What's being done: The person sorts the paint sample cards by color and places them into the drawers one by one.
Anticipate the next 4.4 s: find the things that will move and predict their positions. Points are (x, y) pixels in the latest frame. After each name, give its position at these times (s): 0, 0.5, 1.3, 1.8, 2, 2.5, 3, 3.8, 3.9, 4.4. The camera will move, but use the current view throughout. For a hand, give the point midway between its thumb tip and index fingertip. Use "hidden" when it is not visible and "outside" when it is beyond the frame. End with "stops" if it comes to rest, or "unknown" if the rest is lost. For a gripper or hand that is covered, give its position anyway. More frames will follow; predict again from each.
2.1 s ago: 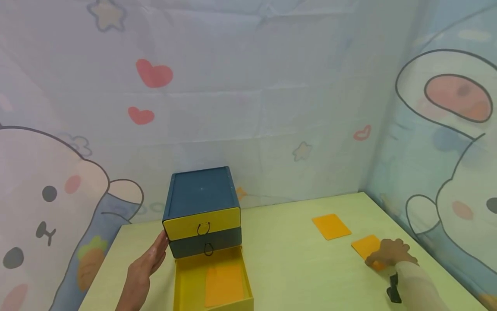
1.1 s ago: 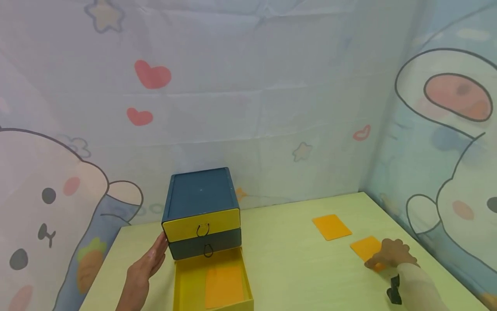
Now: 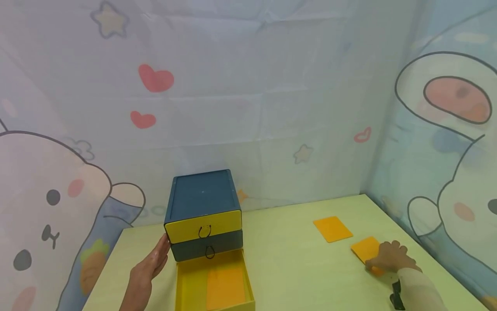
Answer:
orange paint sample card: (370, 254) (368, 251) (339, 234) (307, 236) (297, 238) (279, 245) (257, 259) (228, 276) (227, 276) (218, 277)
right hand: (362, 255) (362, 248) (335, 232) (305, 231) (296, 234) (278, 243) (257, 256) (233, 273) (232, 273) (226, 275)

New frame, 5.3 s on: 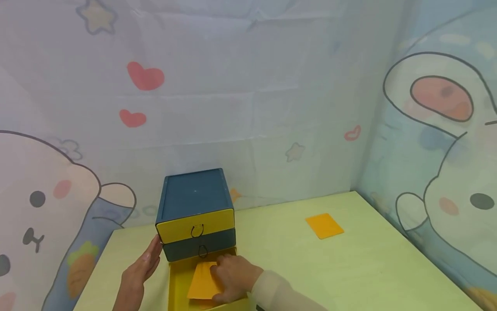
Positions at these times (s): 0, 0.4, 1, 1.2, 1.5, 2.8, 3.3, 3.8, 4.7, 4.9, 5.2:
right hand: (214, 281) (212, 284) (213, 285) (213, 287) (212, 287) (239, 256) (266, 233) (291, 230) (320, 228) (320, 231) (319, 234)

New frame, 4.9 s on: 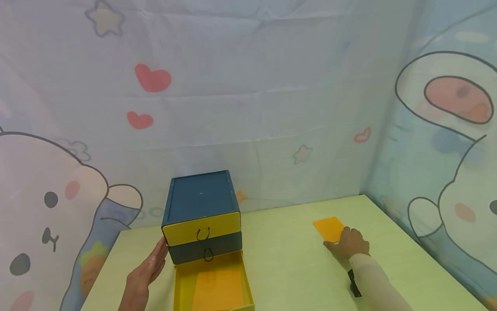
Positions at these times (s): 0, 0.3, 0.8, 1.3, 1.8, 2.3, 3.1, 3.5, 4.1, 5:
orange paint sample card: (332, 229) (331, 230) (330, 229) (328, 233) (325, 234) (314, 233) (278, 240) (260, 254) (232, 275) (221, 285)
right hand: (328, 235) (327, 238) (328, 235) (327, 237) (324, 240) (314, 236) (282, 239) (268, 251) (244, 271) (231, 277)

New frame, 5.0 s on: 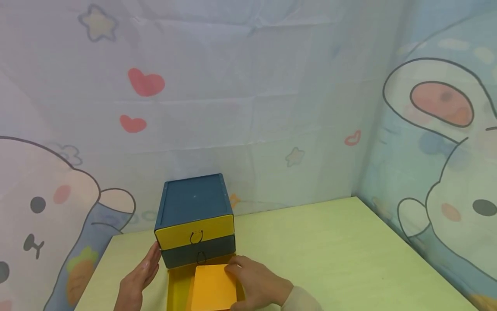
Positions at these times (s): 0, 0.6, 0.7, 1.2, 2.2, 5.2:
orange paint sample card: (214, 288) (210, 288) (209, 287) (198, 284) (194, 287) (194, 281)
right hand: (225, 279) (221, 284) (220, 284) (211, 285) (209, 287) unknown

